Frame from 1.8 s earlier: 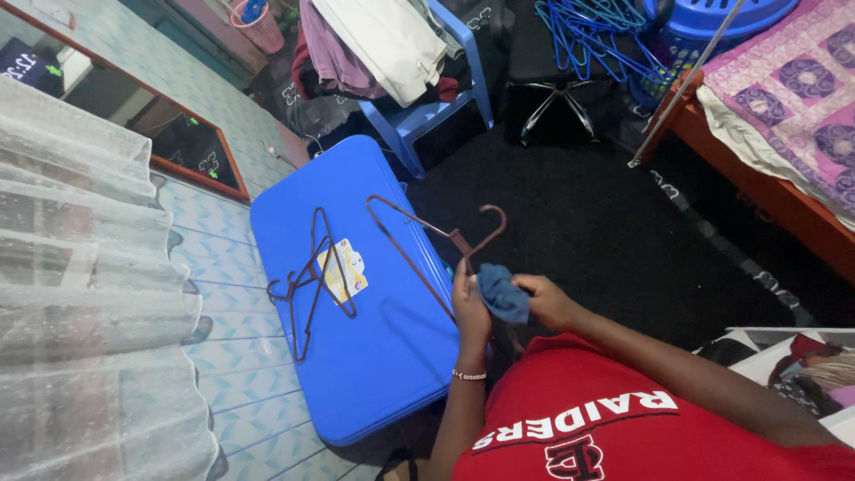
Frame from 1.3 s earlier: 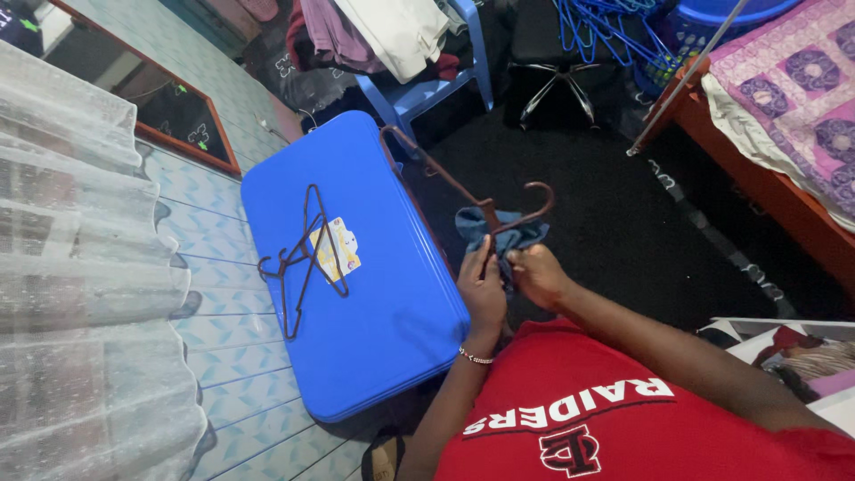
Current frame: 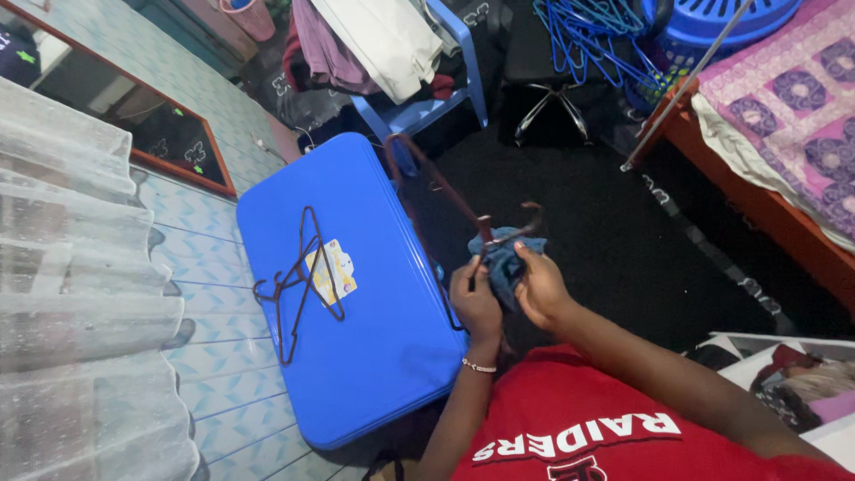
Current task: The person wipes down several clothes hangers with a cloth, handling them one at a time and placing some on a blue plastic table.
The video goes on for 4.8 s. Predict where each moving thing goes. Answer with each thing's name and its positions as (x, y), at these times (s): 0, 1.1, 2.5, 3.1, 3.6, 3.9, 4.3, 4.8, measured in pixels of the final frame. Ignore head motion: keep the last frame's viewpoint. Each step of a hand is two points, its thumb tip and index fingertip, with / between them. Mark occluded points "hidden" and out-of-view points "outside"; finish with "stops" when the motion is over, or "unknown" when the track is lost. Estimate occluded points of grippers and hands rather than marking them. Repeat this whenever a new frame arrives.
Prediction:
brown plastic hanger: (452, 230) (461, 235) (507, 229) (523, 237) (504, 229) (496, 237) (511, 250) (500, 262)
blue cloth: (505, 259) (509, 251) (544, 244) (524, 268) (532, 253) (519, 266) (519, 269) (531, 261)
left hand: (484, 268)/(480, 258) (491, 285)/(487, 271) (489, 279)/(493, 271) (496, 284)/(503, 269) (509, 286)/(507, 273) (516, 289)/(516, 277) (512, 290)/(520, 281) (508, 298)/(510, 283)
right hand: (519, 244)/(502, 242) (521, 280)/(508, 249) (570, 254)/(545, 236) (539, 264)/(519, 244) (548, 280)/(521, 252) (525, 285)/(511, 260) (535, 283)/(524, 271) (554, 245)/(541, 237)

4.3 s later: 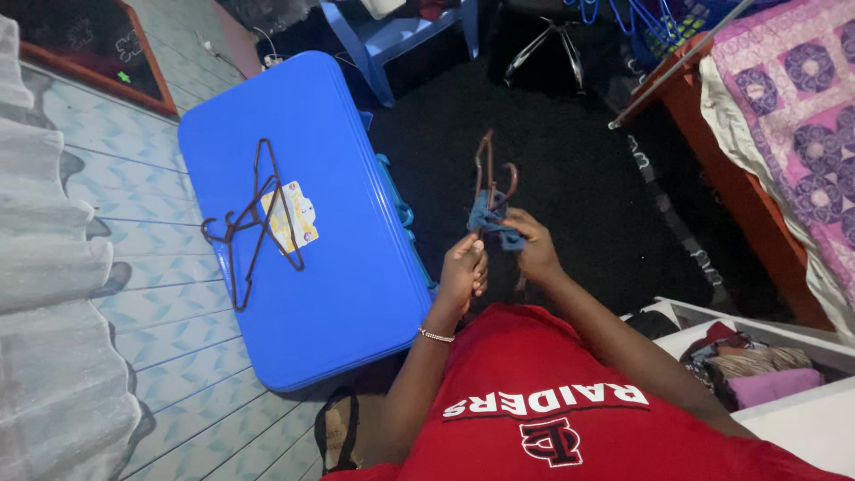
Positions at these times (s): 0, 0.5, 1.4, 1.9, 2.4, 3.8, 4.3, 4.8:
brown plastic hanger: (484, 200) (473, 211) (450, 209) (376, 226) (335, 261) (513, 117) (632, 5) outside
blue cloth: (492, 222) (513, 209) (514, 231) (474, 252) (403, 286) (399, 275) stops
left hand: (481, 243)/(489, 233) (474, 249)/(477, 233) (440, 262)/(442, 248) (398, 277)/(400, 264) (351, 318)/(357, 299) (568, 133)/(564, 119) (591, 55)/(593, 54) outside
right hand: (504, 236)/(495, 224) (530, 199)/(517, 189) (505, 226)/(497, 231) (465, 246)/(447, 243) (389, 298)/(384, 287) (604, 143)/(588, 151) (675, 38)/(657, 46) outside

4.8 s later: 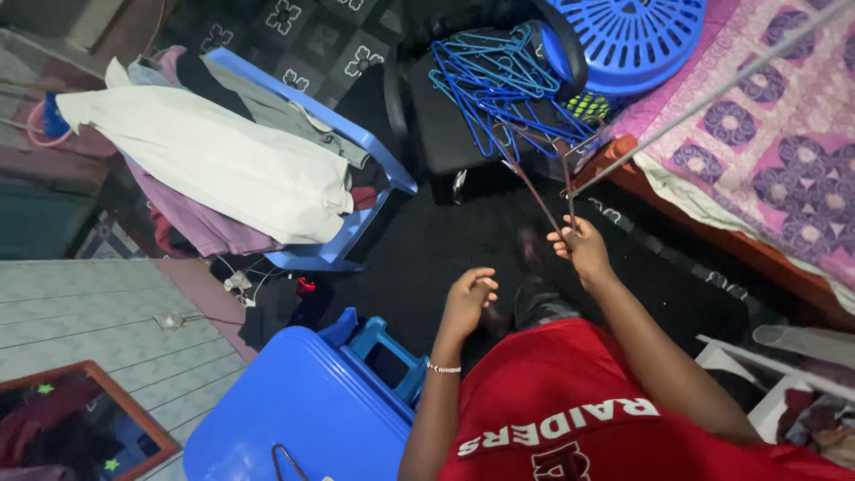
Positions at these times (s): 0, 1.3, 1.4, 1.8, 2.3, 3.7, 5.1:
brown plastic hanger: (545, 174) (507, 84) (504, 81) (504, 81) hidden hidden hidden
brown plastic hanger: (289, 465) (289, 465) (289, 465) (289, 465) (289, 465) (291, 449) (349, 466)
left hand: (487, 280)/(492, 271) (457, 210)/(459, 205) (457, 208)/(460, 203) (460, 223)/(462, 217) (431, 359)/(431, 347) (391, 458)/(359, 476) outside/(359, 480)
right hand: (566, 231)/(564, 220) (512, 112)/(522, 107) (513, 131)/(514, 129) (508, 185)/(504, 188) (453, 265)/(447, 260) (271, 406)/(244, 413) (366, 428)/(368, 426)

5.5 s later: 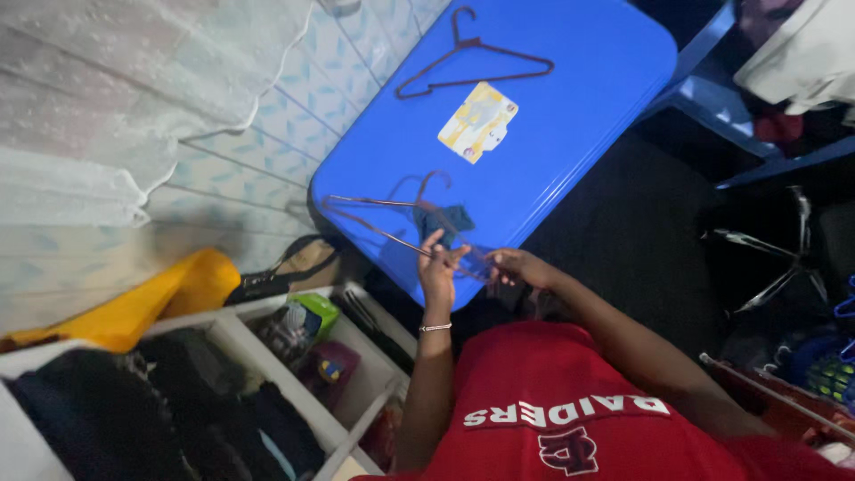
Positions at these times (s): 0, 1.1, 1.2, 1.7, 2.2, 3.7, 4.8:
blue cloth: (444, 223) (523, 256) (533, 268) (585, 287) (609, 309) (634, 318) (631, 332)
brown plastic hanger: (414, 227) (544, 226) (571, 232) (668, 268) (699, 268) (710, 315) (745, 353)
left hand: (441, 247)/(444, 235) (516, 239)/(519, 239) (541, 247)/(542, 243) (612, 282)/(613, 271) (615, 283)/(613, 280) (633, 292)/(635, 286) (654, 299)/(669, 278)
right hand: (497, 260)/(486, 259) (534, 267)/(537, 256) (547, 276)/(551, 262) (608, 294)/(607, 277) (643, 300)/(631, 297) (651, 341)/(639, 326) (638, 356)/(648, 326)

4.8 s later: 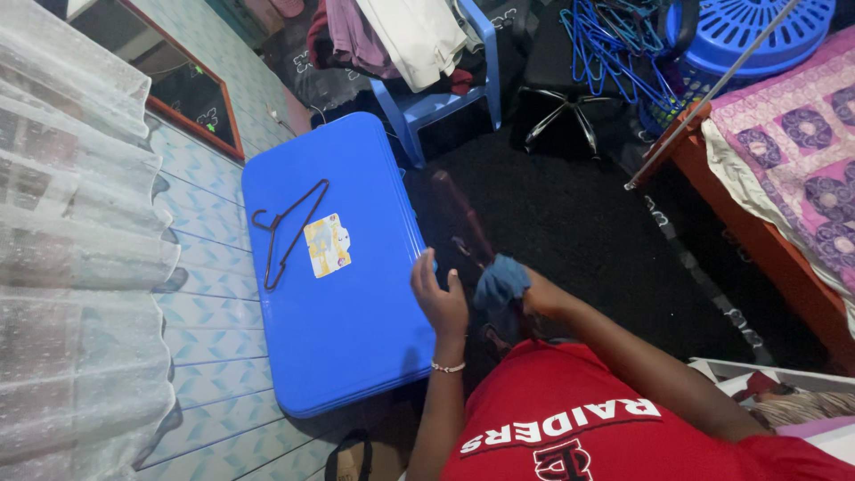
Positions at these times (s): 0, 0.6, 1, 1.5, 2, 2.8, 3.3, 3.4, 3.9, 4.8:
blue cloth: (501, 290) (522, 289) (525, 257) (586, 222) (511, 299) (500, 305) (515, 300) (532, 286) (542, 243) (509, 306)
brown plastic hanger: (478, 251) (478, 256) (508, 257) (525, 279) (504, 302) (492, 316) (487, 315) (480, 305) (510, 276) (498, 291)
left hand: (451, 272)/(436, 255) (456, 271)/(473, 261) (476, 268)/(490, 265) (499, 274)/(501, 279) (496, 272)/(492, 266) (490, 279)/(485, 281) (486, 266)/(484, 270) (474, 267)/(474, 274) (481, 279)/(470, 276) (499, 271)/(489, 286)
right hand: (510, 301)/(490, 280) (510, 270)/(528, 284) (538, 242)/(524, 245) (593, 218)/(585, 213) (512, 293)/(518, 289) (505, 293)/(506, 288) (525, 288)/(520, 285) (539, 282)/(529, 270) (554, 235)/(546, 229) (514, 317)/(502, 306)

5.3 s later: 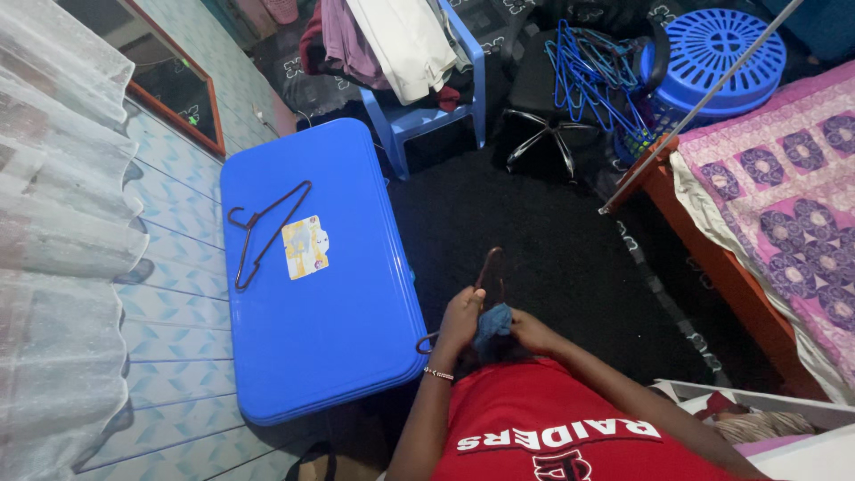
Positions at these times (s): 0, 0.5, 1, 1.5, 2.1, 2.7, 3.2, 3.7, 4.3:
blue cloth: (493, 325) (496, 314) (508, 345) (509, 277) (539, 268) (561, 275) (544, 282) (510, 303) (510, 288)
brown plastic hanger: (484, 307) (474, 297) (471, 307) (501, 313) (508, 316) (514, 307) (493, 313) (491, 326) (491, 314)
left hand: (482, 290)/(477, 307) (463, 273)/(464, 295) (459, 282)/(458, 297) (499, 301)/(497, 304) (516, 302)/(520, 302) (489, 303)/(487, 305) (458, 288)/(458, 289) (497, 300)/(491, 299) (489, 307)/(484, 303)
right hand: (498, 322)/(487, 323) (501, 312)/(493, 317) (514, 347)/(508, 352) (521, 276)/(507, 276) (540, 272)/(532, 263) (582, 244)/(570, 248) (561, 259)/(553, 255) (513, 303)/(503, 302) (507, 291)/(508, 277)

